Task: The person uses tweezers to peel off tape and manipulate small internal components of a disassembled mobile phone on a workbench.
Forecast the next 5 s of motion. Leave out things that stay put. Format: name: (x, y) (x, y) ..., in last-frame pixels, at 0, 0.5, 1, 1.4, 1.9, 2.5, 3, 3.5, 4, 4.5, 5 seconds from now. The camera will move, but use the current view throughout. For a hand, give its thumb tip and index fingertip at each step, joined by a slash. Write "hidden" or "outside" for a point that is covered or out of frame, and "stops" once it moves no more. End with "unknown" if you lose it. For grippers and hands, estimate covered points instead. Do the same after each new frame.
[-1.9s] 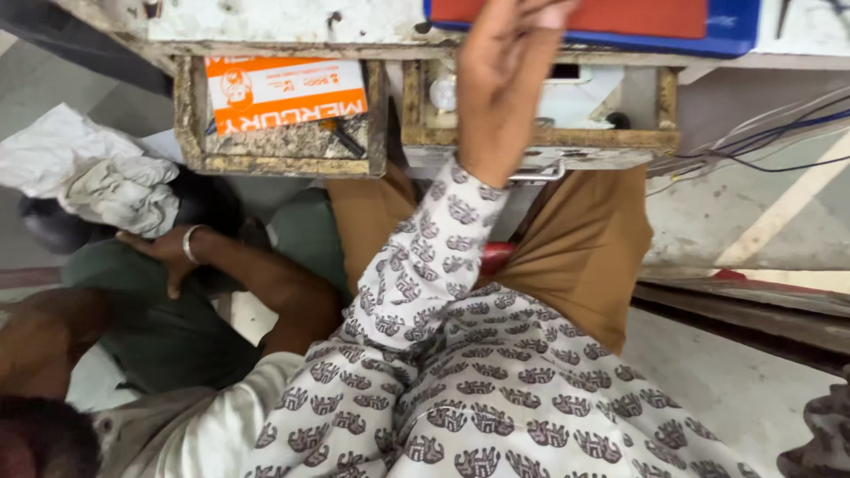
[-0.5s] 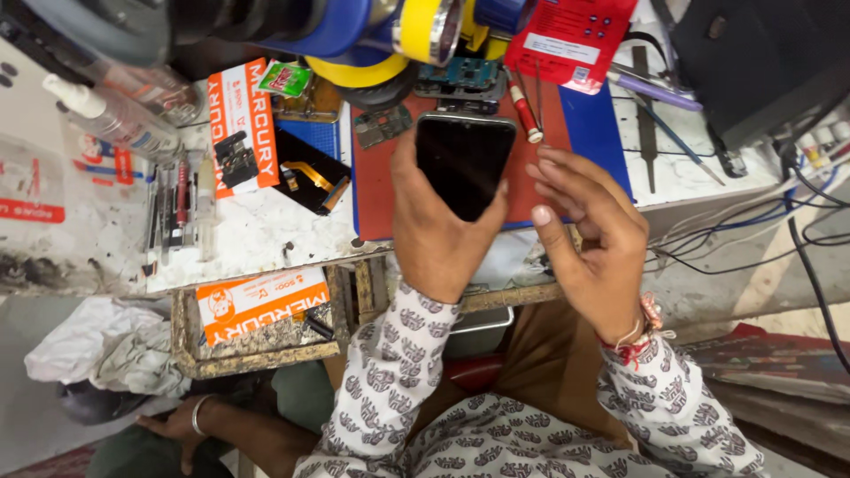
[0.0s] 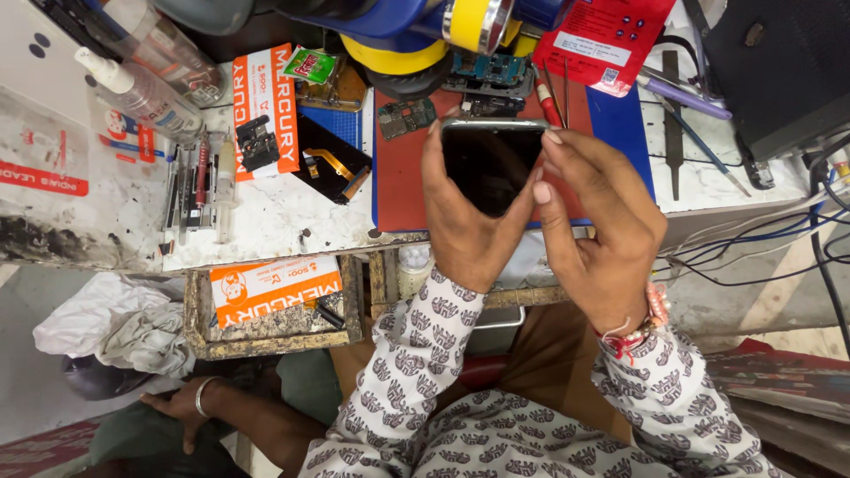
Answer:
phone frame with perforated black plate: (493, 157) (500, 147) (492, 141) (502, 142) (505, 145) (498, 137) (478, 150) (493, 134) (539, 119) (533, 125) (543, 138)
phone display panel with black flex cable: (490, 169) (503, 157) (496, 155) (504, 177) (490, 179) (436, 151) (436, 163) (421, 173) (336, 220) (306, 203) (281, 98)
left hand: (538, 175)/(433, 125) (534, 164)/(437, 116) (529, 169)/(483, 128) (539, 181)/(485, 144) (503, 184)/(465, 109) (444, 147)/(451, 102) (435, 176)/(455, 139) (413, 184)/(426, 166) (240, 239)/(261, 204) (242, 260)/(247, 239) (221, 434)/(133, 378)
right hand: (545, 178)/(554, 142) (550, 157)/(539, 133) (543, 141)/(547, 135) (552, 139)/(551, 136) (539, 141)/(533, 112) (543, 119)/(545, 82) (474, 103)/(470, 84) (505, 80)/(494, 68) (591, 58)/(572, 53) (594, 134)/(565, 72) (578, 182)/(587, 90)

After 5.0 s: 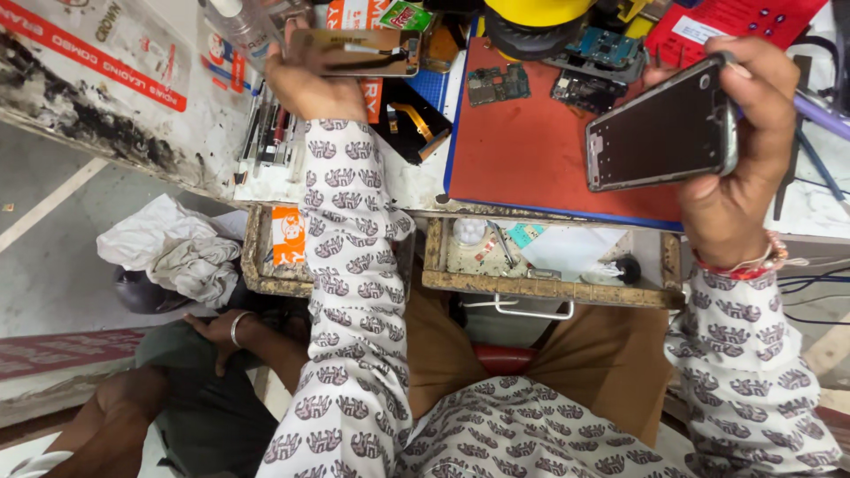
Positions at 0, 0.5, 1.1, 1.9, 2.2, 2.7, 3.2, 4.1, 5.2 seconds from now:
phone frame with perforated black plate: (660, 127) (660, 136) (605, 136) (646, 165) (623, 165) (604, 170) (587, 205) (590, 168) (590, 168)
phone display panel with black flex cable: (356, 53) (359, 25) (388, 58) stops
metal tweezers: (673, 56) (673, 56) (673, 56) (673, 56) (673, 56) (673, 56) (673, 56) (673, 56) (708, 89)
left hand: (249, 367)/(180, 299) (319, 33)/(291, 47) (439, 110)/(425, 107) (517, 195)/(466, 144) (512, 197)/(466, 155) (530, 165)/(520, 154) (521, 196)/(525, 173) (527, 206)/(530, 119) (541, 203)/(517, 120)
right hand: (693, 182)/(727, 80) (657, 206)/(744, 87) (560, 165)/(575, 95) (589, 122)/(578, 124) (559, 130)/(558, 135) (546, 131)/(554, 133) (599, 217)/(626, 203) (608, 88)/(611, 105) (712, 147)/(686, 127)

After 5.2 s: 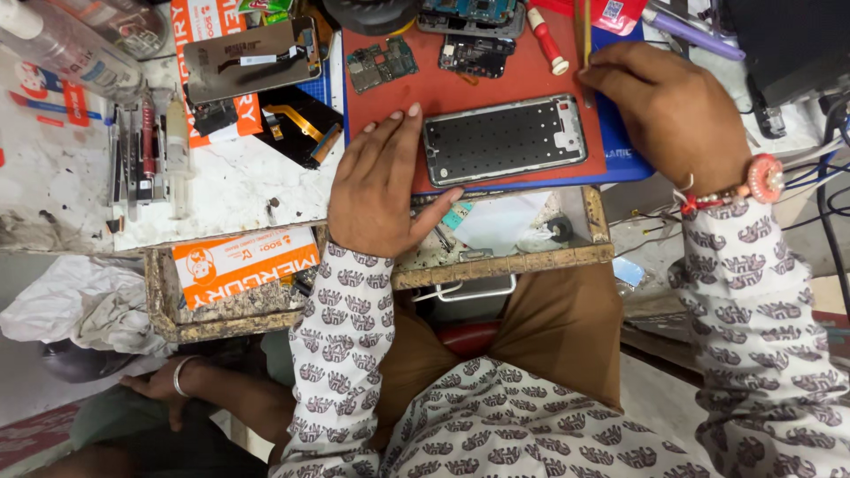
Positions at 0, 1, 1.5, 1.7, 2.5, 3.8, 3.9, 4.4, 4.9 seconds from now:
metal tweezers: (586, 40) (649, 222) (626, 228) (642, 221) (474, 102) (458, 88) (456, 86) (458, 83) (462, 82)
left hand: (461, 189)/(410, 108) (371, 154)/(326, 101) (382, 159)/(340, 117) (391, 165)/(351, 121) (440, 185)/(393, 143) (438, 187)/(405, 147) stops
right hand: (617, 94)/(586, 78) (676, 197)/(701, 214) (684, 222)/(677, 220) (685, 197)/(668, 202) (467, 117)/(454, 90) (455, 131)/(444, 115) stops

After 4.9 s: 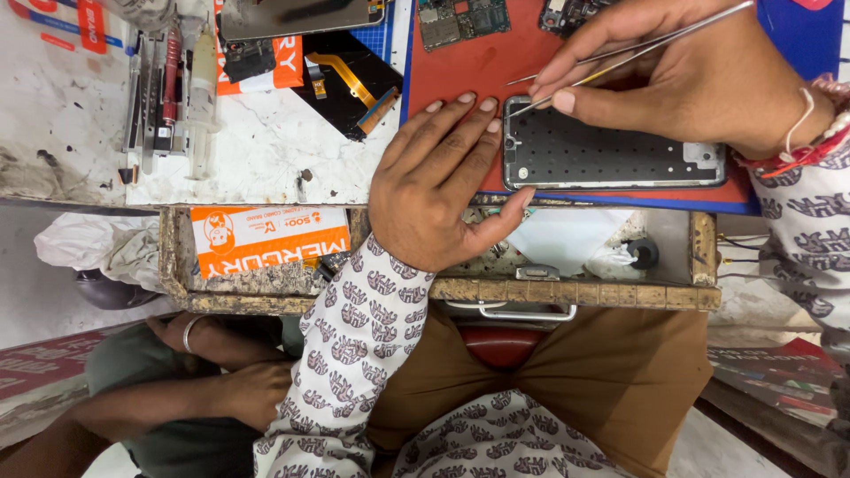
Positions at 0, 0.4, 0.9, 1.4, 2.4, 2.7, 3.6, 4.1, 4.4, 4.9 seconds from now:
metal tweezers: (635, 53) (635, 49) (635, 52) (641, 56) (639, 66) (648, 66) (675, 72) (709, 77) (738, 74) (783, 78)
left hand: (527, 184)/(494, 124) (538, 189)/(495, 122) (537, 190)/(493, 125) (536, 188)/(495, 123) (526, 187)/(498, 124) (539, 194)/(501, 122) (545, 194)/(509, 124) stops
right hand: (560, 103)/(550, 80) (546, 107)/(541, 85) (549, 104)/(546, 85) (549, 98)/(545, 85) (550, 89)/(545, 86) (561, 89)/(550, 90) (576, 99)/(571, 93) (596, 101)/(599, 92) (627, 105)/(620, 91) (667, 105)/(660, 94)

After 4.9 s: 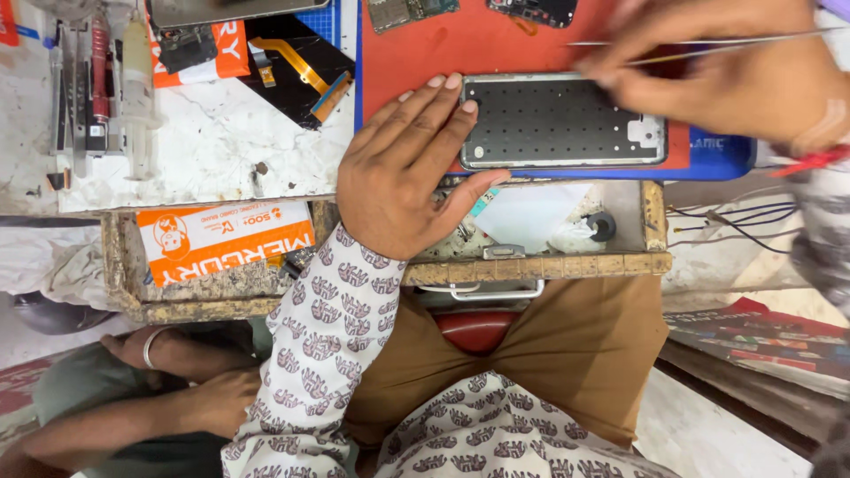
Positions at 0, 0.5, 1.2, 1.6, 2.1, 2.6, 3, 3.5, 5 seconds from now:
metal tweezers: (708, 46) (611, 59) (772, 56) (780, 65) (773, 62) (812, 61) (777, 63) (784, 54) (735, 306)
left hand: (503, 172)/(468, 106) (505, 175)/(471, 106) (505, 172)/(472, 108) (503, 172)/(473, 108) (504, 172)/(474, 108) (505, 170)/(476, 105) (503, 172)/(474, 107) (504, 171)/(474, 107) (593, 259)/(583, 207)
right hand: (609, 80)/(601, 69) (546, 90)/(537, 74) (663, 77)/(654, 74) (669, 80)/(662, 79) (683, 78)/(680, 73) (696, 76)/(686, 74) (683, 76)/(672, 76) (685, 73)/(677, 68) (662, 263)/(687, 248)

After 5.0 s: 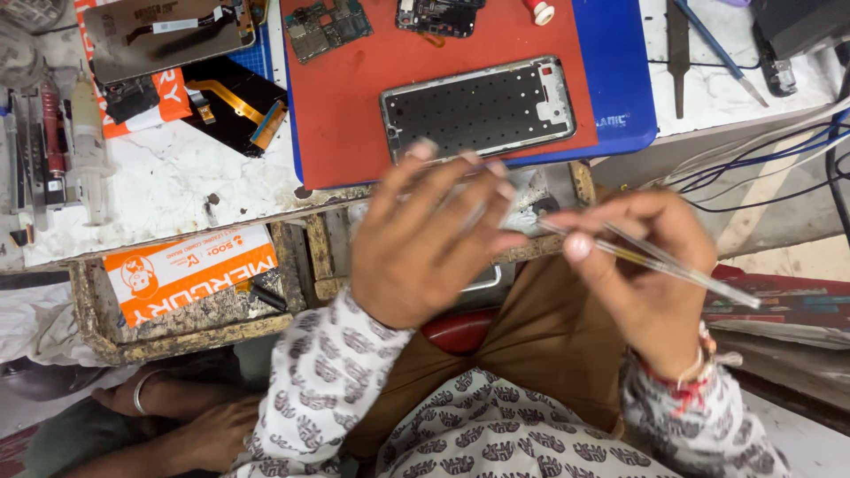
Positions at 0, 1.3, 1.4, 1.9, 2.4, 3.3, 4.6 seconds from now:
phone frame with perforated black plate: (478, 112) (478, 112) (478, 112) (478, 112) (502, 110) (526, 95) (606, 89)
metal tweezers: (651, 260) (690, 273) (683, 274) (650, 189) (648, 191) (693, 179) (724, 219)
left hand: (520, 237)/(500, 190) (561, 258)/(577, 243) (551, 247)/(566, 233) (550, 147)/(528, 60) (512, 159)/(522, 59) (531, 152)/(540, 58) (592, 144)/(609, 15)
right hand: (582, 232)/(603, 214) (622, 266)/(650, 234) (625, 264)/(653, 237) (606, 156)/(619, 134) (620, 148)/(633, 136) (660, 134)/(659, 123) (680, 153)/(694, 148)

